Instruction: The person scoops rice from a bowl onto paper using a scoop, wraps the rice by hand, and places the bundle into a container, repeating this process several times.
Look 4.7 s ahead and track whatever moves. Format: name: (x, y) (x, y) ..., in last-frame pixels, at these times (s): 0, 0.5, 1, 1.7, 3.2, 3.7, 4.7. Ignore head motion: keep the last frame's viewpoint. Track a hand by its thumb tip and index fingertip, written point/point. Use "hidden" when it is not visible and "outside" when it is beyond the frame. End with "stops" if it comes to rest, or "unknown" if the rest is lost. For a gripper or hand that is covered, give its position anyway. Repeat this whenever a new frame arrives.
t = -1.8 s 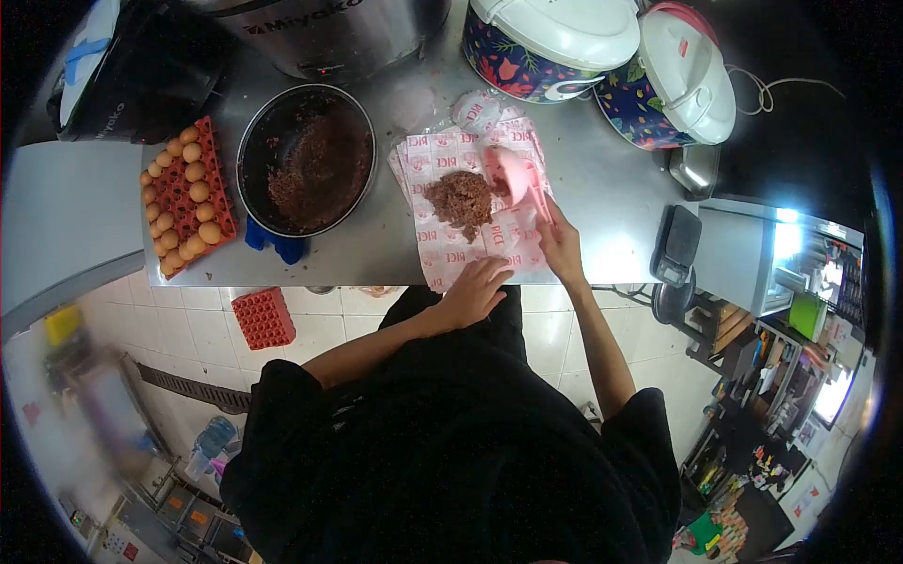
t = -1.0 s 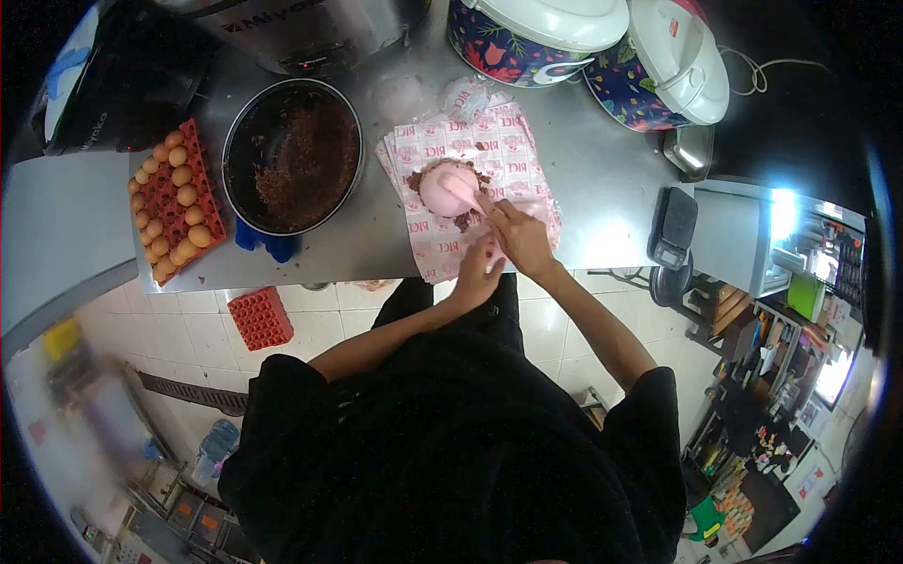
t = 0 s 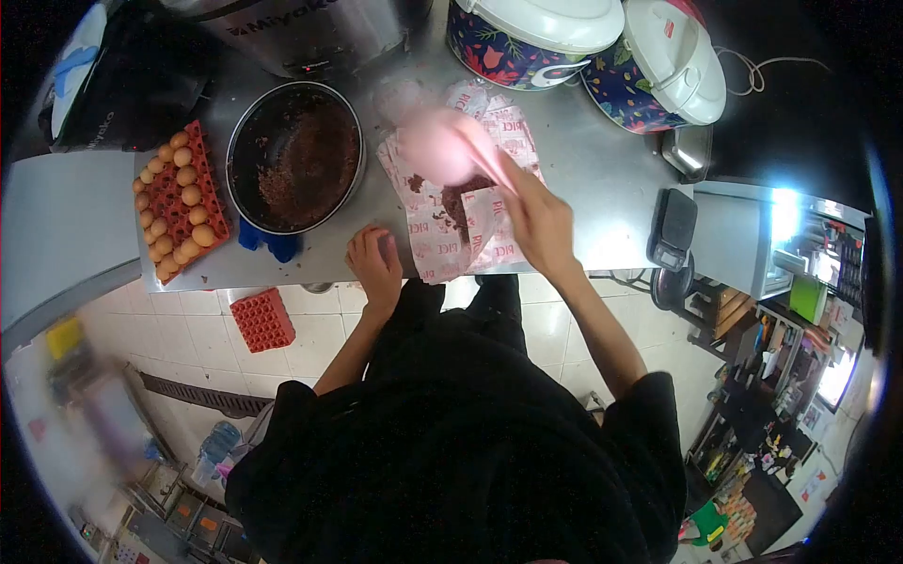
pink plastic rice scoop: (454, 148) (292, 156) stops
pink printed rice wrapper: (467, 207) (467, 207) (479, 205) (476, 209) (470, 211) (469, 208) (494, 184)
left hand: (394, 241)/(385, 229) (422, 180)/(420, 180) (458, 160)/(462, 147) (474, 140)/(459, 136) (443, 190)/(437, 175) (438, 221)/(438, 209) (464, 183)/(473, 165)
right hand: (509, 193)/(507, 155) (500, 137)/(526, 135) (509, 155)/(523, 150) (535, 211)/(539, 189) (502, 184)/(508, 171) (506, 208)/(504, 198) (480, 177)/(503, 166)

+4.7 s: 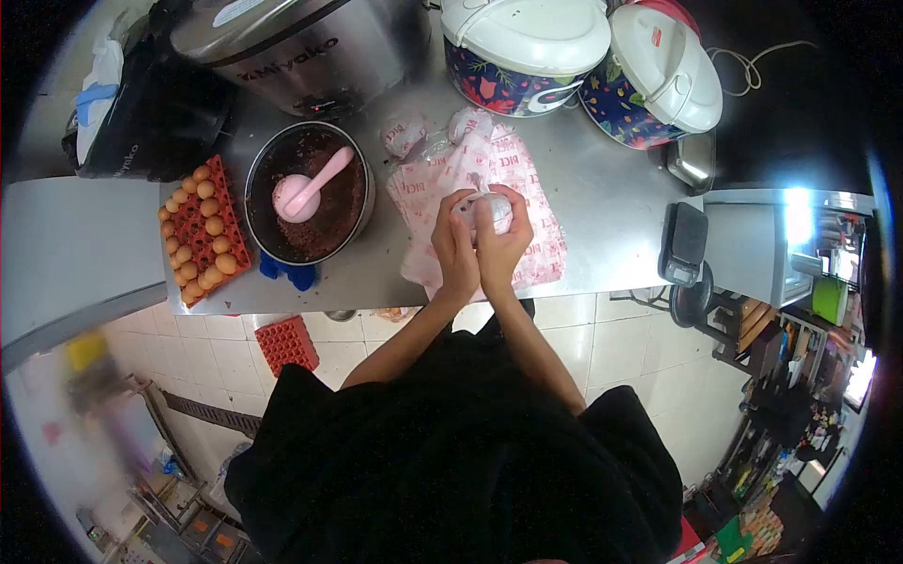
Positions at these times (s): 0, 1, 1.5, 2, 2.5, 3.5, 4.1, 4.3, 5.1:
pink plastic rice scoop: (305, 192) (297, 197) (340, 187) (323, 196) (353, 229) (374, 194) (336, 216) (316, 202) (347, 236)
round metal rice pot: (309, 193) (309, 193) (309, 193) (323, 190) (335, 195) (345, 202) (336, 212) (332, 209) (349, 224)
blue cloth: (288, 271) (275, 266) (310, 268) (295, 255) (292, 254) (280, 236) (281, 256) (274, 248) (281, 236)
pink printed rice wrapper: (487, 213) (385, 146) stops
left hand: (456, 214)/(467, 196) (281, 269)/(260, 260) (293, 266)/(304, 262) (296, 256)/(293, 254) (293, 254)/(287, 251) (287, 241)/(277, 248) (292, 263)/(282, 261) (285, 254)/(274, 256) (287, 248)/(279, 253)
right hand: (472, 207)/(496, 195) (315, 168)/(306, 155) (345, 192)/(340, 178) (328, 202)/(336, 210) (342, 219)/(355, 210) (379, 201)/(385, 196) (335, 220)/(345, 228) (316, 196)/(314, 182) (346, 233)/(349, 248)

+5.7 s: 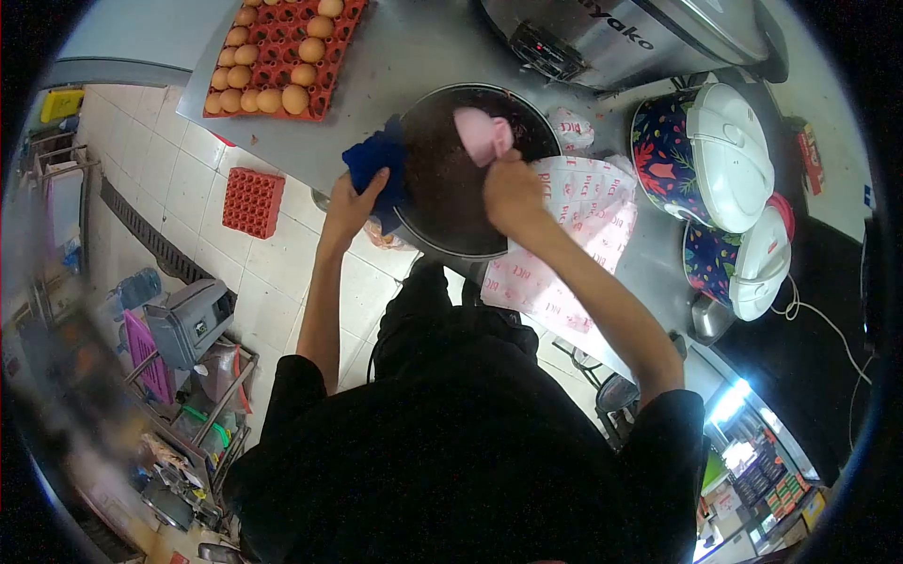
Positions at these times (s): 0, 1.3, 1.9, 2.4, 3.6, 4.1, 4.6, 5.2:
pink plastic rice scoop: (484, 137) (429, 145) (503, 119) (620, 234) (447, 138) (458, 143) stops
round metal rice pot: (476, 171) (478, 136) (466, 126) stops
blue cloth: (378, 165) (382, 158) (343, 135) stops
pink printed rice wrapper: (564, 240) (564, 240) (564, 240) (583, 290) (576, 258) (566, 266) (561, 267) (555, 262)
portion of red rice: hidden hidden (493, 103) (631, 230) (569, 263) stops
left hand: (382, 168)/(380, 166) (391, 159)/(390, 151) (417, 199)/(405, 193) (562, 329)/(580, 301) (545, 319)/(562, 304) (596, 229)/(622, 212) (583, 206)/(594, 195) (589, 208)/(582, 190)
right hand: (491, 174)/(508, 156) (442, 177)/(461, 179) (566, 176)/(542, 179) (653, 306)/(630, 299) (554, 211)/(591, 183) (603, 276)/(628, 261) (585, 314)/(586, 296) (572, 319)/(577, 299)

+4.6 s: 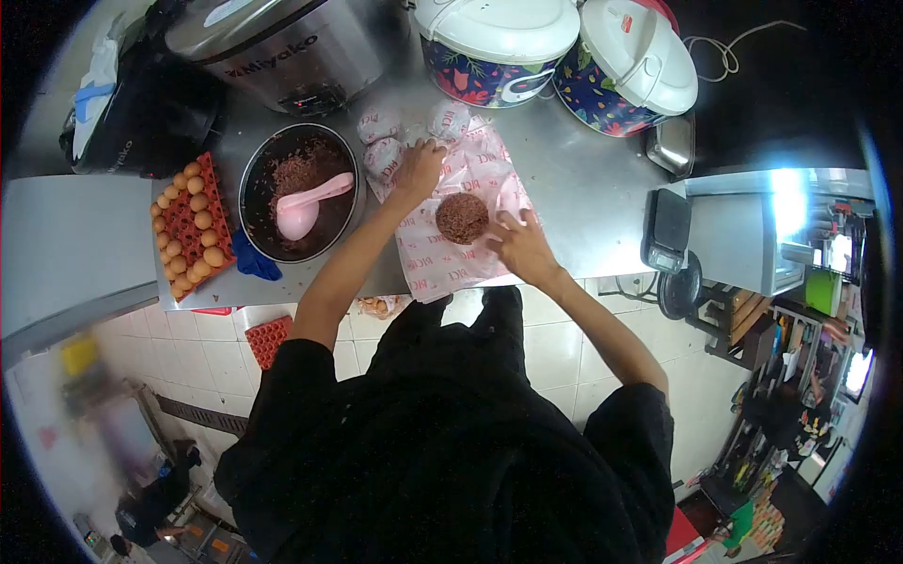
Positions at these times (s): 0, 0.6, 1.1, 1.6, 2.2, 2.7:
left hand: (438, 166)/(439, 150) (439, 163)/(423, 157) (477, 251)/(475, 239) (421, 220)/(418, 217) (438, 245)/(438, 222) (444, 219)/(447, 206)
right hand: (499, 245)/(483, 231) (514, 260)/(502, 239) (489, 234)/(484, 225) (499, 214)/(506, 210) (503, 225)/(498, 214) (487, 206)/(492, 189)

